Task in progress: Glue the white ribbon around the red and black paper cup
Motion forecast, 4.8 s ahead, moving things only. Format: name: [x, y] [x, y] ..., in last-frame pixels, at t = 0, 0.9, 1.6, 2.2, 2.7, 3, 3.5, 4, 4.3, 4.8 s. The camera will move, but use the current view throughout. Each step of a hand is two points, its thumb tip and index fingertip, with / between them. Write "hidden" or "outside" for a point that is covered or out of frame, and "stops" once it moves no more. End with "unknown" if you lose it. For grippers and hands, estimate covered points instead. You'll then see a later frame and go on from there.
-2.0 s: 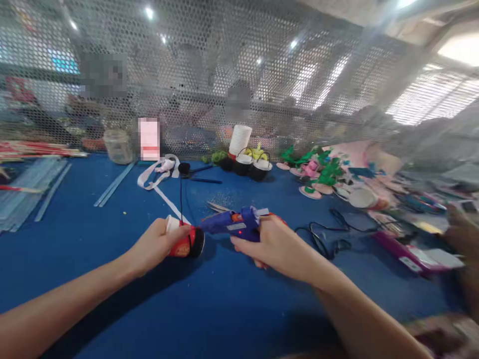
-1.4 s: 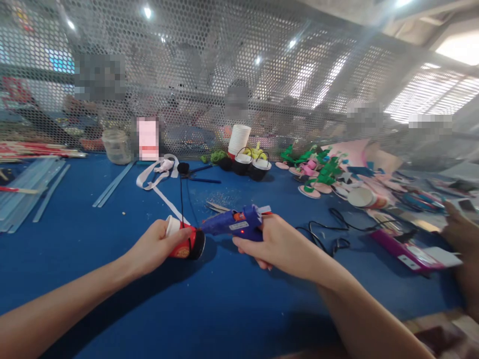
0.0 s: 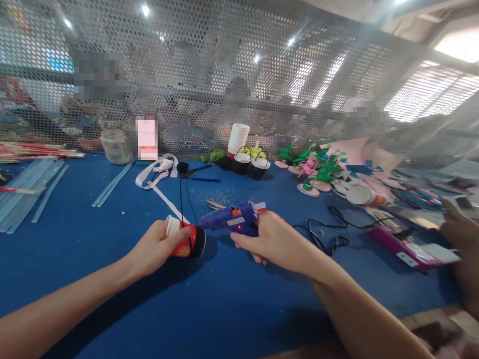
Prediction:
red and black paper cup: [186, 239] [183, 238] [185, 243] [192, 250] [192, 248] [191, 247] [191, 249] [186, 239] [186, 239] [185, 244]
blue hot glue gun: [236, 218] [244, 186] [255, 197] stops
black yarn strand: [181, 204] [178, 202] [191, 202] [208, 204] [205, 205] [200, 204] [198, 205] [190, 204] stops
left hand: [195, 229]/[186, 246] [189, 231]/[178, 249] [192, 233]/[183, 247] [200, 238]/[189, 255] [200, 245]/[192, 261] [195, 242]/[187, 263] [196, 247]/[189, 264] [195, 243]/[198, 252] [195, 230]/[196, 239] [194, 229]/[189, 245]
right hand: [235, 235]/[241, 245] [243, 188]/[249, 200] [181, 210]/[185, 213] [201, 205]/[206, 211] [198, 210]/[204, 218] [195, 215]/[203, 222] [192, 219]/[198, 227] [204, 231]/[197, 237] [201, 243]/[196, 221] [197, 241]/[192, 222]

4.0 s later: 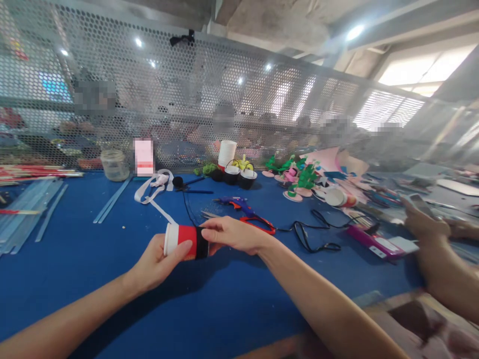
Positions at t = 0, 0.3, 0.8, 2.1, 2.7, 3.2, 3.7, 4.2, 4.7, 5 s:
blue hot glue gun: [238, 203] [238, 203] [238, 203] [233, 191] [227, 229] [225, 235] [227, 234] [227, 230] [228, 224] [228, 224]
left hand: [194, 245]/[197, 254] [194, 234]/[195, 243] [193, 234]/[189, 249] [193, 235]/[178, 251] [189, 227]/[191, 241] [189, 229]/[186, 242] [189, 231]/[189, 244] [190, 232]/[184, 248] [192, 234]/[180, 249] [193, 235]/[177, 251]
right hand: [202, 234]/[196, 241] [200, 245]/[195, 228] [196, 244]/[191, 229] [234, 204]/[236, 201] [223, 242]/[229, 249] [226, 249]/[229, 253] [227, 246]/[232, 253] [227, 243]/[237, 250] [227, 239]/[234, 247] [227, 238]/[235, 247]

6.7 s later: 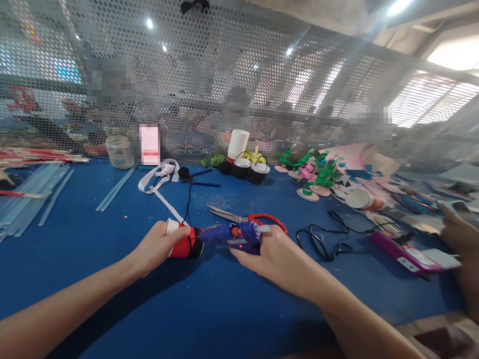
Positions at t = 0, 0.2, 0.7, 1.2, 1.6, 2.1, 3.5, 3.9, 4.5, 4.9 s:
red and black paper cup: [185, 240] [187, 242] [187, 243] [183, 238] [181, 239] [188, 245] [191, 246] [190, 245] [172, 229] [176, 232]
blue hot glue gun: [236, 236] [237, 229] [233, 224] [247, 184] [242, 196] [247, 199] stops
black yarn strand: [188, 205] [188, 205] [188, 205] [184, 203] [181, 204] [182, 203] [202, 207] [197, 209] [183, 198] [181, 199]
left hand: [192, 229]/[180, 244] [194, 231]/[175, 245] [195, 235]/[176, 250] [190, 233]/[170, 247] [188, 232]/[168, 250] [194, 237]/[180, 253] [196, 239]/[182, 257] [194, 240]/[179, 260] [171, 211]/[173, 215] [176, 216]/[178, 222]
right hand: [237, 248]/[246, 258] [234, 241]/[244, 252] [230, 238]/[237, 246] [244, 194]/[248, 199] [240, 193]/[245, 202] [175, 219]/[180, 223] [196, 209]/[203, 218] [191, 217]/[201, 225] [189, 226]/[189, 223] [193, 233]/[194, 232]

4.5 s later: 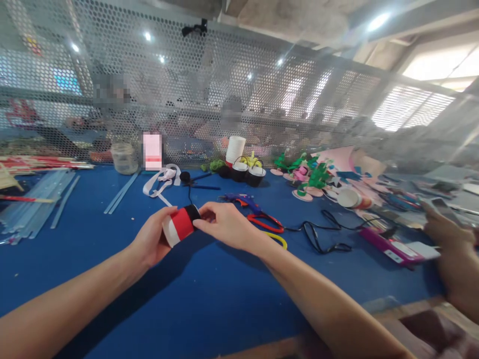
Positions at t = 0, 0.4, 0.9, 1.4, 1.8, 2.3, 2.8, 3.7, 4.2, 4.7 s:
red and black paper cup: [181, 225] [185, 228] [196, 239] [192, 231] [194, 230] [199, 241] [196, 235] [192, 231] stops
blue hot glue gun: [243, 200] [243, 200] [243, 200] [243, 200] [243, 200] [243, 200] [243, 200] [243, 196] [233, 217] [232, 223]
left hand: [179, 210]/[182, 213] [184, 214]/[187, 219] [202, 227]/[202, 243] [193, 209]/[197, 220] [200, 222]/[198, 233] [207, 235]/[200, 248] [203, 228]/[195, 243] [198, 222]/[190, 238] [196, 219]/[192, 232] [194, 219]/[195, 229]
right hand: [197, 222]/[196, 220] [200, 229]/[201, 228] [212, 228]/[216, 239] [211, 234]/[214, 239] [224, 209]/[218, 213] [215, 227]/[195, 227] [263, 175]/[253, 169] [238, 207]/[238, 211] [229, 229]/[237, 237] [230, 235]/[239, 243]

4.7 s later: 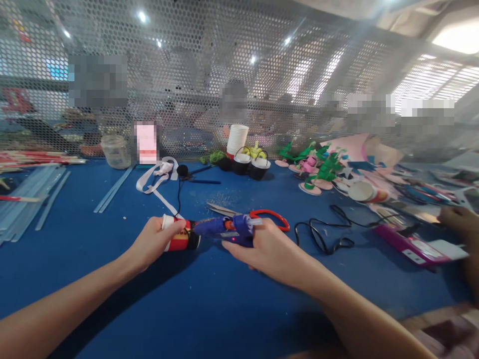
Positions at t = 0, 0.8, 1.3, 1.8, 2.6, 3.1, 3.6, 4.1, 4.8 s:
left hand: [187, 222]/[188, 232] [187, 222]/[187, 234] [190, 226]/[180, 243] [191, 229]/[176, 246] [190, 229]/[182, 246] [189, 230]/[175, 247] stops

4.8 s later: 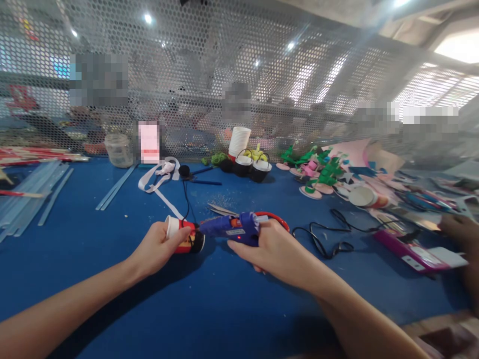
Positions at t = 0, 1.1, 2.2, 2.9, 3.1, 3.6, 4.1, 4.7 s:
blue hot glue gun: [236, 227] [235, 231] [236, 221] [236, 230] [236, 233] [247, 195] [248, 193] [260, 203]
left hand: [192, 229]/[176, 245] [192, 228]/[177, 244] [192, 235]/[182, 252] [191, 228]/[179, 243] [190, 227]/[180, 242] [190, 230]/[180, 247] [191, 239]/[173, 256] [195, 243]/[182, 259]
right hand: [233, 241]/[238, 249] [233, 245]/[248, 256] [232, 236]/[244, 247] [234, 244]/[244, 255] [232, 248]/[247, 259] [242, 210]/[246, 217] [243, 195]/[252, 205] [184, 213]/[187, 215]

